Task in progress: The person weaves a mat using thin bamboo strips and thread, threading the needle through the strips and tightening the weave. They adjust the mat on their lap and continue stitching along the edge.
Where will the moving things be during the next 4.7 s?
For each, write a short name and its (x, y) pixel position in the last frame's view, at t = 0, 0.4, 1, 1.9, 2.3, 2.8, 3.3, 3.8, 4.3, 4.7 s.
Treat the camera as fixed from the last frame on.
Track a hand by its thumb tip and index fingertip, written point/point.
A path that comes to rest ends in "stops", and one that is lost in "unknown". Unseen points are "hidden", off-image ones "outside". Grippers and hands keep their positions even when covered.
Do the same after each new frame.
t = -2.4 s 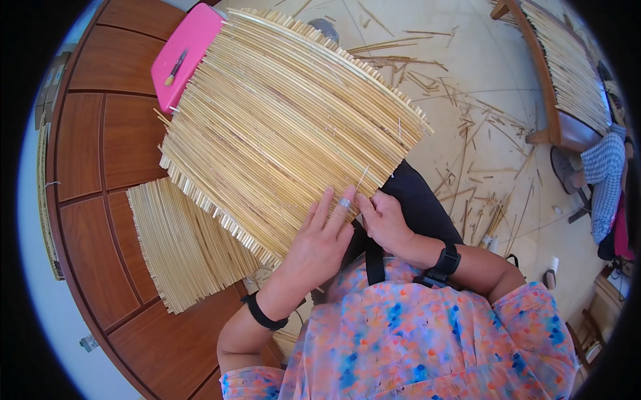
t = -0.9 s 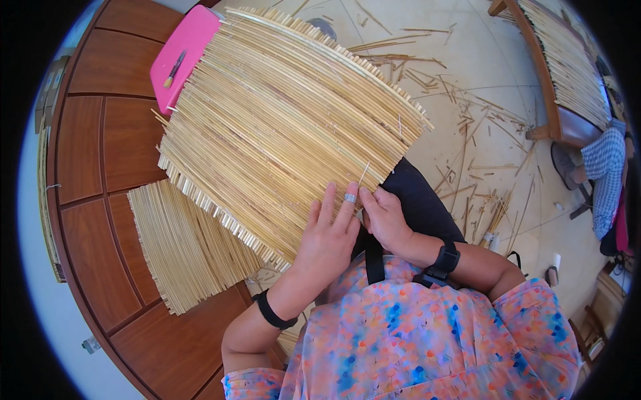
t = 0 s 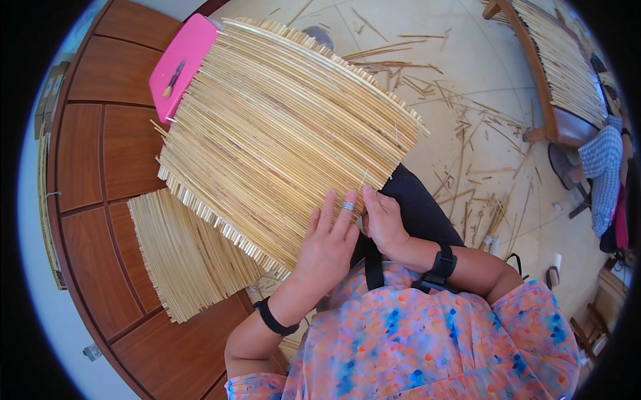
left hand: (346, 239)/(346, 231) (347, 238)/(347, 226) (345, 239)/(345, 231) (344, 240)/(345, 231) (343, 236)/(343, 229) (338, 235)/(336, 233) (333, 228)/(330, 229) (333, 230)/(337, 223) stops
right hand: (367, 187)/(353, 207) (367, 186)/(350, 205) (369, 184)/(355, 212) (365, 185)/(355, 210) (360, 190)/(351, 208) (355, 197)/(348, 205) (354, 198)/(346, 200) (353, 203)/(348, 198) (354, 202)/(350, 198) (361, 191)/(352, 195)

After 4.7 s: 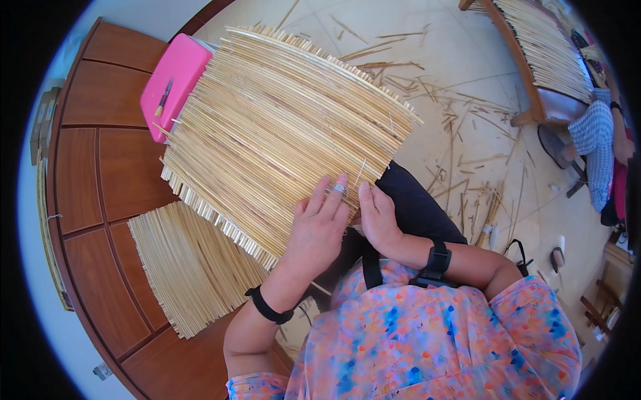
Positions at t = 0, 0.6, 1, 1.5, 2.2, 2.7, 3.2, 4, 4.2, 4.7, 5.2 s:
large bamboo strip mat: (283, 141) (282, 154) (287, 156) (285, 149) stops
left hand: (334, 222)/(339, 212) (321, 210)/(318, 209) (245, 189)/(242, 186) (348, 241)/(340, 194) (348, 247)/(335, 188) (350, 247)/(340, 192) (351, 230)/(351, 188) (354, 220)/(355, 175) (353, 222)/(356, 173) (347, 219)/(355, 171) (355, 217)/(356, 172)
right hand: (359, 185)/(351, 190) (358, 180)/(353, 185) (360, 178)/(354, 182) (359, 180)/(352, 182) (358, 181)/(351, 185) (359, 181)/(352, 185) (362, 180)/(352, 187) (363, 180)/(350, 181) stops

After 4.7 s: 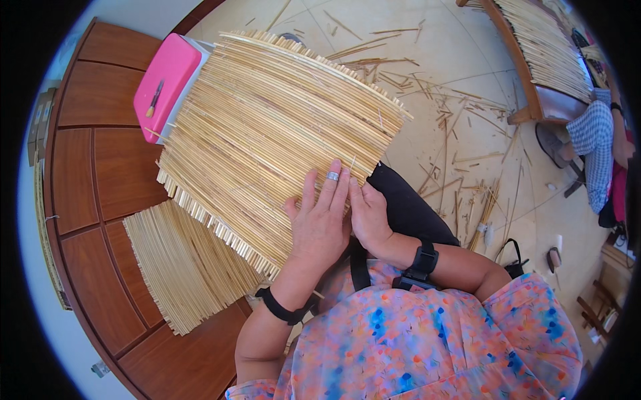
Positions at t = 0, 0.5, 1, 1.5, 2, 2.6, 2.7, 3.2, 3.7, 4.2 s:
left hand: (337, 218)/(344, 170) (345, 215)/(346, 171) (349, 223)/(347, 170) (350, 222)/(343, 168) (345, 248)/(333, 193) (351, 247)/(343, 192) (352, 244)/(346, 191) (350, 241)/(347, 190) (345, 238)/(345, 192) (340, 236)/(344, 193)
right hand: (351, 180)/(339, 174) (354, 178)/(340, 175) (360, 174)/(342, 182) (359, 172)/(345, 180) (359, 172)/(341, 188) (359, 174)/(344, 191) (359, 174)/(344, 191) (359, 174)/(343, 194) (355, 176)/(341, 191) (355, 178)/(339, 189)

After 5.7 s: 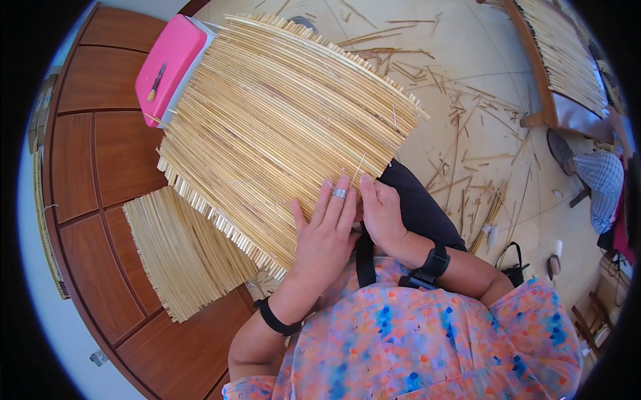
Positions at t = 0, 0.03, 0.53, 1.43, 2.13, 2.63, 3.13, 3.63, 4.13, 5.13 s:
left hand: (351, 235)/(353, 189) (351, 236)/(352, 189) (349, 236)/(352, 187) (345, 228)/(358, 186) (350, 231)/(356, 186) (347, 224)/(352, 181) (353, 233)/(334, 172) (347, 234)/(340, 188) (353, 230)/(347, 186) (350, 236)/(350, 186)

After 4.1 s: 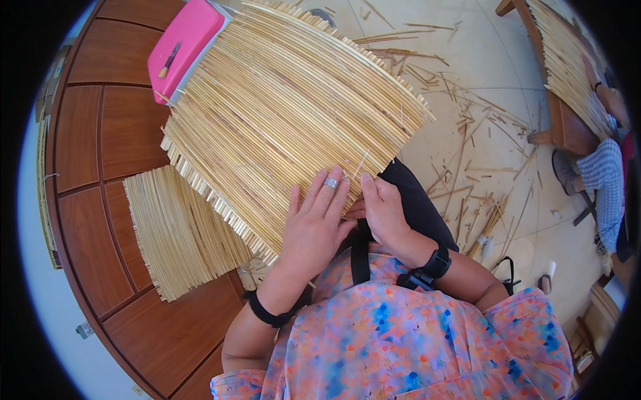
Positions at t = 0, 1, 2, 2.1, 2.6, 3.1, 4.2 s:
left hand: (349, 226)/(347, 182) (344, 231)/(349, 182) (353, 232)/(351, 180) (354, 233)/(352, 179) (354, 233)/(357, 179) stops
right hand: (363, 175)/(348, 182) (366, 172)/(347, 182) (366, 172)/(349, 181) (365, 172)/(349, 180) (366, 172)/(348, 181) (366, 173)/(348, 182) (373, 165)/(350, 184)

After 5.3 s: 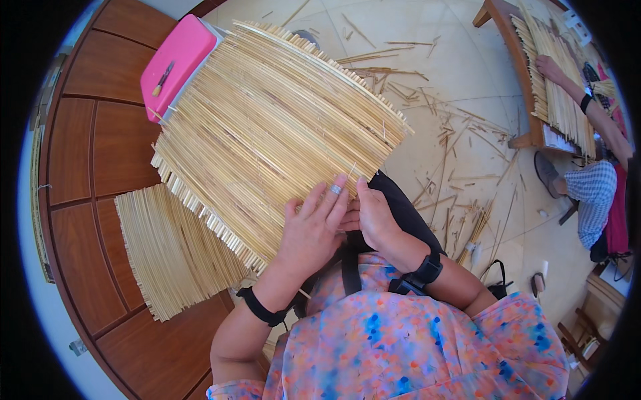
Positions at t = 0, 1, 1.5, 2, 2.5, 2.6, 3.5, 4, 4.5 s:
left hand: (336, 235)/(347, 190) (337, 238)/(343, 191) (335, 236)/(341, 190) (331, 234)/(340, 189) (313, 233)/(308, 189) (322, 237)/(318, 194) (313, 212)/(312, 189) (303, 184)/(302, 180) (325, 201)/(321, 200)
right hand: (361, 175)/(336, 197) (355, 181)/(335, 198) (343, 194)/(331, 201) stops

